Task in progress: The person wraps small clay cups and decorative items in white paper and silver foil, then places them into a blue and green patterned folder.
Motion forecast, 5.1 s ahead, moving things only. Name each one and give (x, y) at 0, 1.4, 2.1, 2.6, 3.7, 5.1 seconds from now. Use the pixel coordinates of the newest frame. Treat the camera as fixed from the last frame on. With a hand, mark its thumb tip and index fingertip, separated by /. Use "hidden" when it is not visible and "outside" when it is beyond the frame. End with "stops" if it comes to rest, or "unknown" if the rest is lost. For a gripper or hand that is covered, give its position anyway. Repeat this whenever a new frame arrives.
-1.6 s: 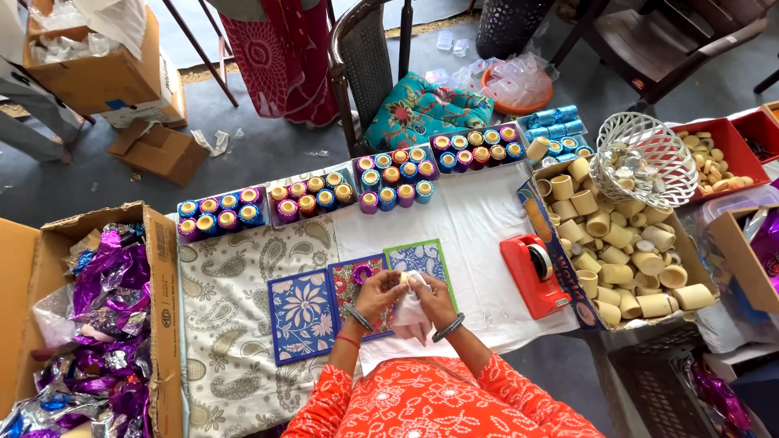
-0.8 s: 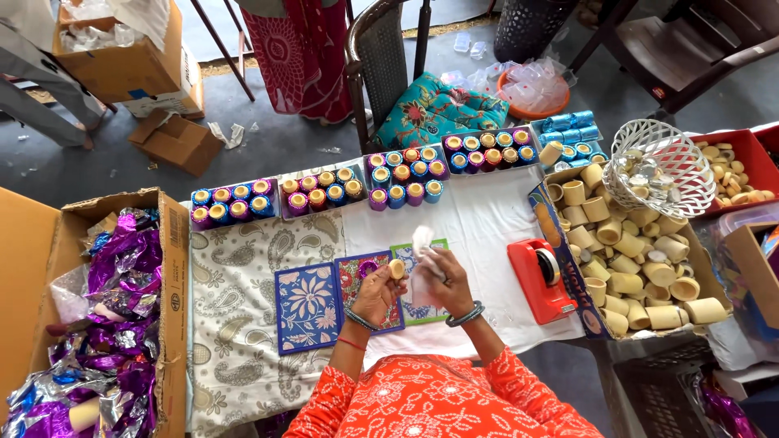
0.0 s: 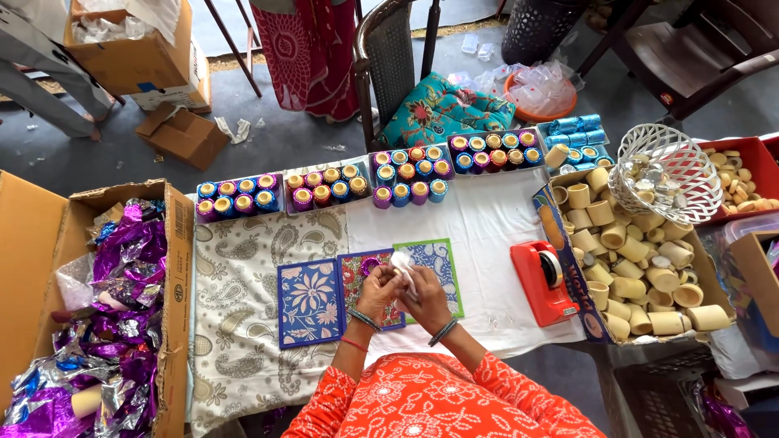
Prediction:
white wiping cloth: (403, 268) (403, 248) (414, 263) (411, 258) (402, 303) (395, 253)
left hand: (397, 274)/(397, 270) (401, 275)/(401, 264) (397, 264)/(405, 254) (380, 266)/(394, 261) (390, 274)/(387, 262) (377, 272)/(381, 272)
right hand: (402, 289)/(406, 271) (408, 265)/(403, 253) (407, 278)/(409, 262) (401, 286)/(393, 271) (396, 279)/(391, 273) (396, 272)/(393, 259)

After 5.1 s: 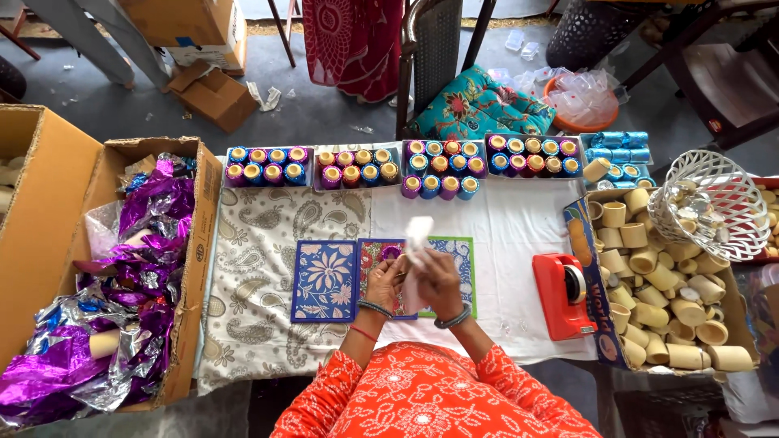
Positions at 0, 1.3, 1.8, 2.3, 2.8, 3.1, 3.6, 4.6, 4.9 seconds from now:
white wiping cloth: (417, 243) (496, 265) stops
small round beige lid: hidden (397, 279) (391, 251) (387, 256) (387, 256) (387, 256) (389, 254) (477, 213) (500, 186)
purple foil-wrapped cup: (389, 254) (389, 254) (388, 257) (386, 260) (386, 259) (385, 259) (389, 257) (478, 217) (499, 190)
left hand: (398, 261)/(402, 261) (403, 285)/(392, 255) (393, 277)/(373, 248) (396, 270)/(380, 243) (394, 268)/(382, 244) (395, 267)/(382, 244) (395, 268)/(381, 243) (375, 284)/(378, 280) (375, 282)/(378, 278)
right hand: (422, 263)/(421, 250) (403, 276)/(404, 275) (394, 248)/(397, 246) (388, 250)/(395, 248) (390, 251)/(394, 250) (391, 254)/(394, 251) (403, 246)/(401, 240) (473, 223)/(489, 198) (490, 197)/(514, 171)

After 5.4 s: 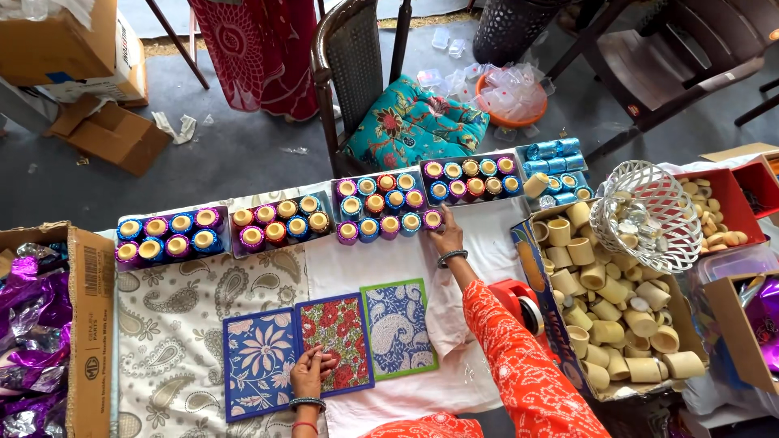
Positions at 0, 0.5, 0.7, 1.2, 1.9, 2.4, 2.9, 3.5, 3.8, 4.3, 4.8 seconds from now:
white wiping cloth: (448, 316) (448, 316) (448, 316) (448, 316) (451, 307) (389, 341) (474, 352) (474, 352) (474, 352) (474, 352) (350, 391)
bare beige clay cup: hidden hidden hidden hidden hidden hidden hidden (580, 218) (517, 267) (334, 362) (340, 351)
left hand: (318, 350)/(321, 344) (318, 352)/(322, 346) (318, 352)/(322, 345) (319, 353)/(322, 346) (314, 350)/(319, 344) (319, 353)/(322, 346) (323, 357)/(325, 349) (321, 363)/(318, 352) (342, 354)/(343, 346) (315, 346)/(340, 357) (341, 350)/(343, 336)
right hand: (426, 229)/(442, 201) (424, 231)/(438, 209) (428, 232)/(440, 206) (425, 231)/(443, 207) (449, 333)/(447, 314) (406, 364)/(398, 344) (522, 321)/(524, 319) (557, 239)/(562, 227) (515, 278)/(520, 276) (417, 359)/(426, 325) (354, 358)/(364, 341)

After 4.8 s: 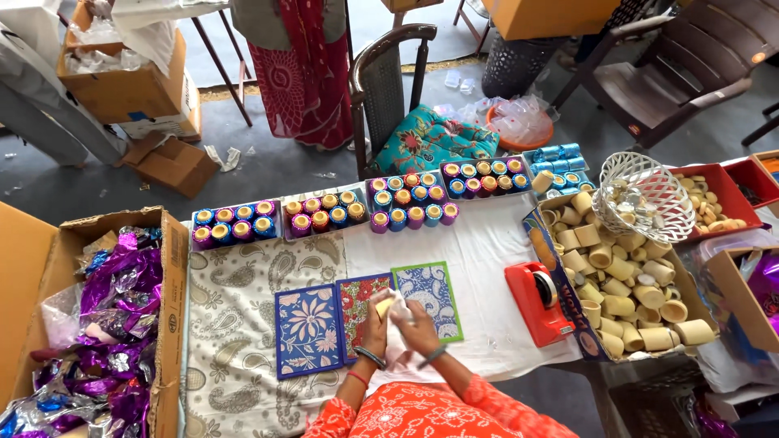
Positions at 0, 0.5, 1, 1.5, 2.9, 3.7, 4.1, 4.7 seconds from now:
white wiping cloth: (398, 319) (391, 330) (389, 329) (386, 328) (390, 302) (382, 290) (382, 293) (393, 320)
left hand: (384, 304)/(384, 297) (372, 304)/(382, 313) (363, 301)/(366, 300) (355, 295)/(369, 303) (364, 293)/(375, 295) (369, 295)/(378, 298) (370, 296)/(379, 301) (374, 304)/(377, 286)
right hand: (395, 311)/(403, 302) (381, 319)/(385, 311) (377, 321)/(381, 314) (380, 322)/(386, 316) (390, 302)/(387, 292) (396, 302)/(391, 290) stops

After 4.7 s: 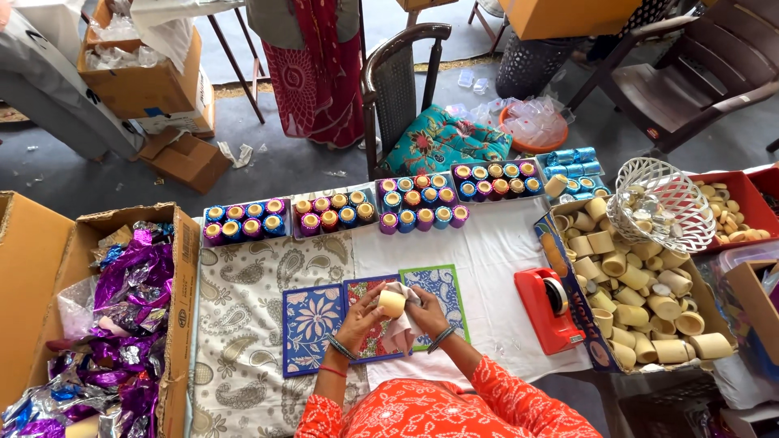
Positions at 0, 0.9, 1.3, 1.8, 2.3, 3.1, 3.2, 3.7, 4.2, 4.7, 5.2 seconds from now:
white wiping cloth: (399, 320) (402, 310) (401, 309) (397, 291) (386, 283) (386, 282) (395, 292) (401, 295) (390, 295) (412, 278) (399, 312)
bare beige clay cup: (391, 303) (388, 298) (387, 297) (384, 302) (382, 300) (380, 298) (382, 294) (368, 284) (371, 296) (390, 293) (387, 284)
left hand: (380, 303)/(384, 286) (378, 293)/(385, 282) (377, 292)/(383, 278) (376, 292)/(385, 292) (371, 287)/(385, 292) (371, 287)/(382, 291) (371, 287)/(381, 283) (353, 280)/(368, 278) (361, 284)/(376, 288) (384, 294)/(389, 278) (391, 296)/(390, 283)
right hand: (402, 303)/(400, 294) (403, 295)/(401, 285) (400, 294)/(398, 286) (399, 296)/(396, 287) (400, 297)/(395, 284) (397, 294)/(395, 282) (397, 292)/(395, 280) (399, 283)/(399, 275) (380, 306)/(387, 290) (410, 276)/(410, 273) (402, 273)/(392, 273)

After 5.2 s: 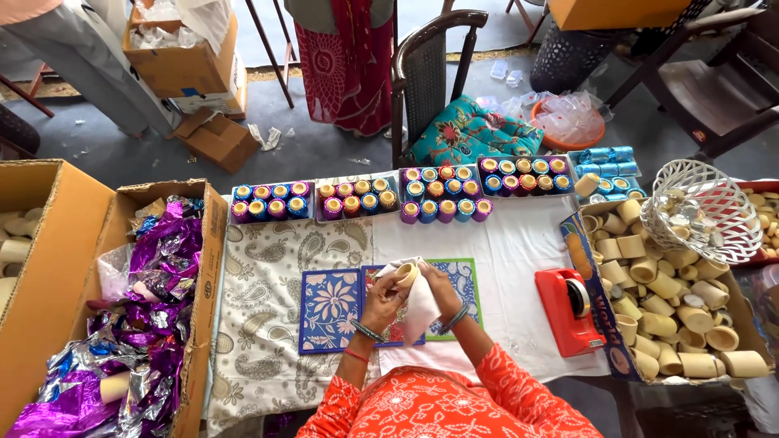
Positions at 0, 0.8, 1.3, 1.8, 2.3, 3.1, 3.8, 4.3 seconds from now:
white wiping cloth: (416, 304) (412, 308) (408, 298) (402, 309) (416, 290) (407, 287) (407, 300) (422, 298)
bare beige clay cup: (405, 275) (400, 282) (397, 282) (386, 300) (385, 285) (396, 294) (404, 273) (410, 271)
left hand: (409, 287)/(409, 275) (406, 288)/(403, 273) (394, 278)/(399, 267) (387, 281)/(398, 280) (375, 270)/(387, 275) (398, 282)/(399, 285) (409, 281)/(401, 265) (422, 286)/(406, 257)
right hand: (422, 265)/(411, 265) (417, 276)/(411, 273) (403, 290)/(411, 277) (398, 307)/(406, 292) (418, 292)/(418, 278) (412, 288)/(408, 277) (421, 268)/(408, 262) (427, 260)/(415, 261)

